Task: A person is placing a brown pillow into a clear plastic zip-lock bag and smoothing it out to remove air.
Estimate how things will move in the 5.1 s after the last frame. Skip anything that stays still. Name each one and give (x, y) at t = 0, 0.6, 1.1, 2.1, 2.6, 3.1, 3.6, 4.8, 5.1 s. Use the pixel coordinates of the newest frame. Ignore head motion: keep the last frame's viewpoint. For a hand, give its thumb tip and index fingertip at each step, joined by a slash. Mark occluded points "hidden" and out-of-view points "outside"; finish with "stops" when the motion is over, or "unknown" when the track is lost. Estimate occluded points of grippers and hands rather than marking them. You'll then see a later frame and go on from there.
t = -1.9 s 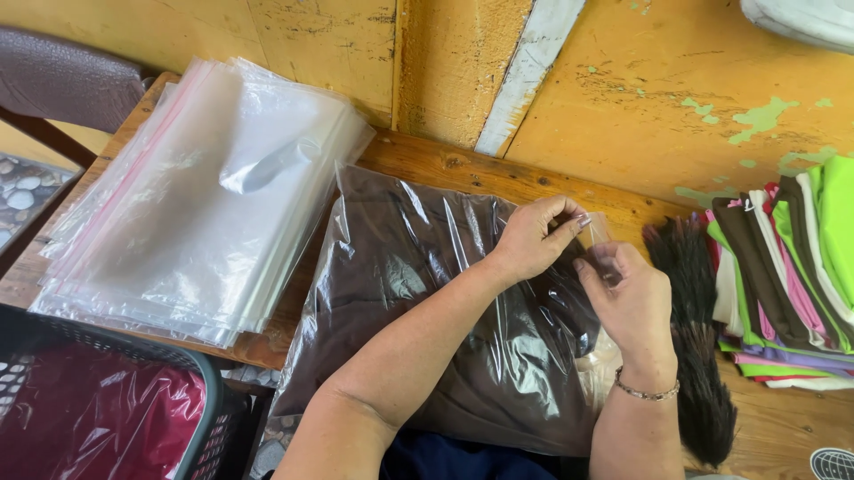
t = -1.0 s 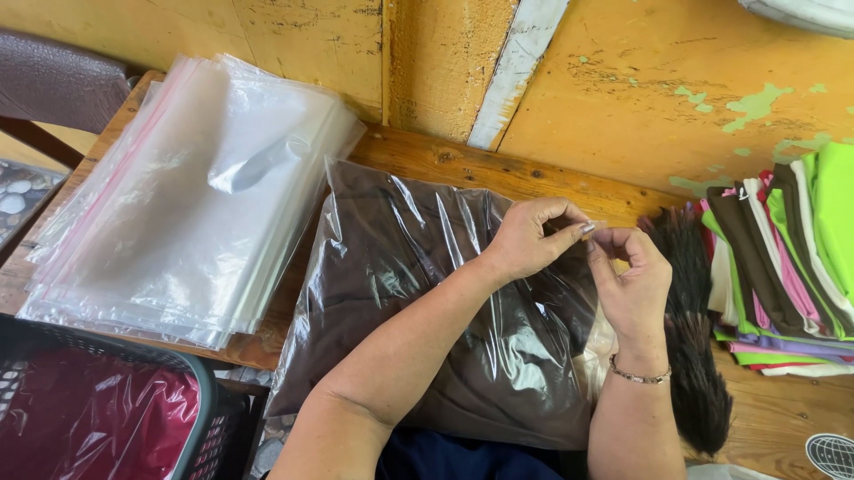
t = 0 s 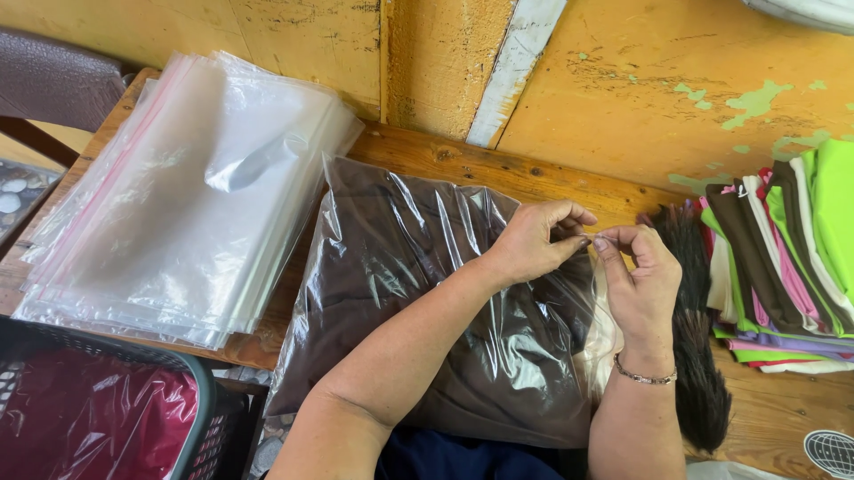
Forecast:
left hand: (585, 240)/(595, 221) (582, 243)/(594, 223) (581, 236)/(589, 224) (585, 238)/(588, 238) (581, 239)/(586, 236) (582, 224)/(586, 219) (584, 232)/(587, 232) stops
right hand: (599, 238)/(603, 237) (595, 237)/(603, 236) (588, 250)/(602, 242) (594, 246)/(595, 246) (591, 247)/(590, 251) (589, 255)/(591, 256) (589, 248)/(591, 250) (583, 257)/(588, 258) (580, 264)/(587, 261)

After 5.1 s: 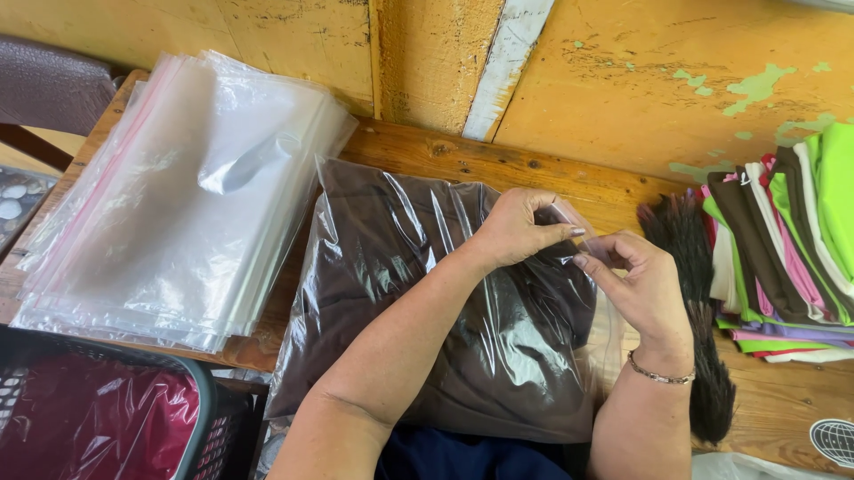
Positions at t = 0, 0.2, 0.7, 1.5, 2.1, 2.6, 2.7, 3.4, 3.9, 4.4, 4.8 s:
left hand: (582, 231)/(583, 221) (582, 232)/(583, 220) (580, 232)/(584, 221) (586, 238)/(589, 226) (585, 234)/(592, 229) (581, 233)/(585, 221) (578, 230)/(583, 220) (580, 227)/(587, 220) (578, 220)/(583, 219) (572, 223)/(583, 196) (574, 230)/(586, 191)
right hand: (580, 259)/(586, 255) (586, 258)/(589, 256) (578, 258)/(584, 249) (586, 249)/(591, 244) (591, 247)/(592, 244) (590, 243)/(591, 240) (591, 241)/(593, 239) (586, 236)/(588, 232) (583, 235)/(587, 226) (587, 235)/(600, 216) (593, 222)/(596, 220)

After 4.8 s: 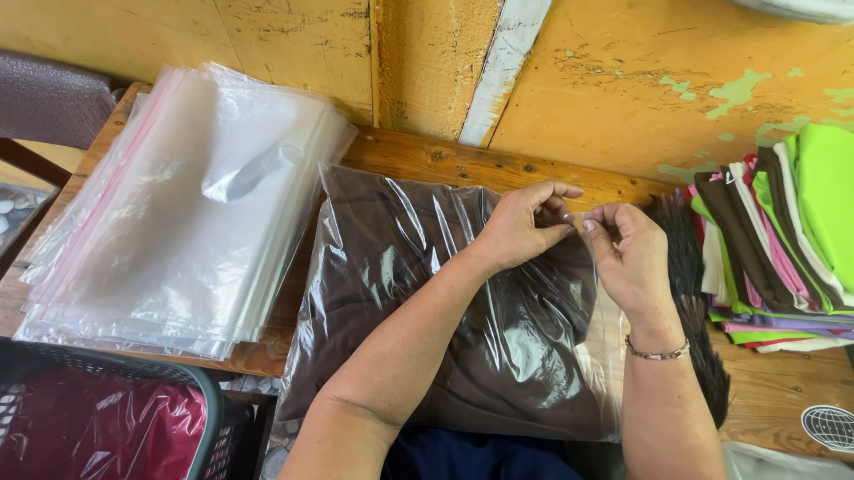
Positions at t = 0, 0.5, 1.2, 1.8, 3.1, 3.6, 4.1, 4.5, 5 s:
left hand: (571, 229)/(581, 192) (572, 228)/(583, 193) (576, 229)/(578, 228) (579, 224)/(574, 230) (584, 245)/(581, 231) (580, 247)/(579, 233) (584, 250)/(584, 235) (582, 252)/(579, 239) (578, 241)/(574, 230)
right hand: (589, 221)/(591, 219) (587, 216)/(585, 216) (581, 243)/(581, 242) (582, 270)/(591, 268) (589, 259)/(590, 258) (592, 254)/(591, 254) (589, 262)/(590, 264) (590, 260)/(591, 260) (592, 266)/(593, 268)

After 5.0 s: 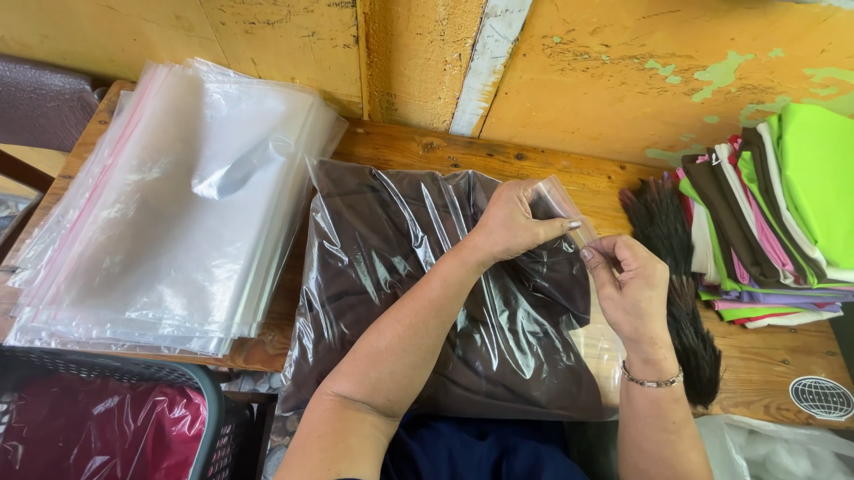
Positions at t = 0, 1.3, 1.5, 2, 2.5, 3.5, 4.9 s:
left hand: (573, 225)/(569, 215) (564, 207)/(559, 199) (565, 210)/(560, 200) (563, 208)/(559, 199) (557, 208)/(553, 201) (550, 187)/(541, 181) (562, 196)/(555, 185)
right hand: (587, 250)/(588, 252) (592, 274)/(596, 275) (597, 273)/(599, 276) (591, 264)/(597, 262) (602, 295)/(606, 293) (627, 380)/(626, 382) (596, 305)/(604, 309)

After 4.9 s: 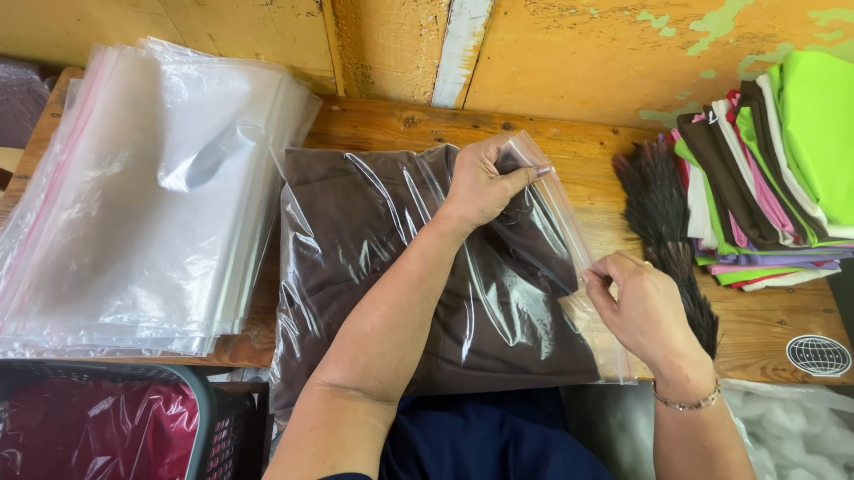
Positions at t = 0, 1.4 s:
left hand: (547, 169)/(539, 157) (532, 142)/(523, 160)
right hand: (588, 279)/(596, 282) (573, 225)/(597, 190)

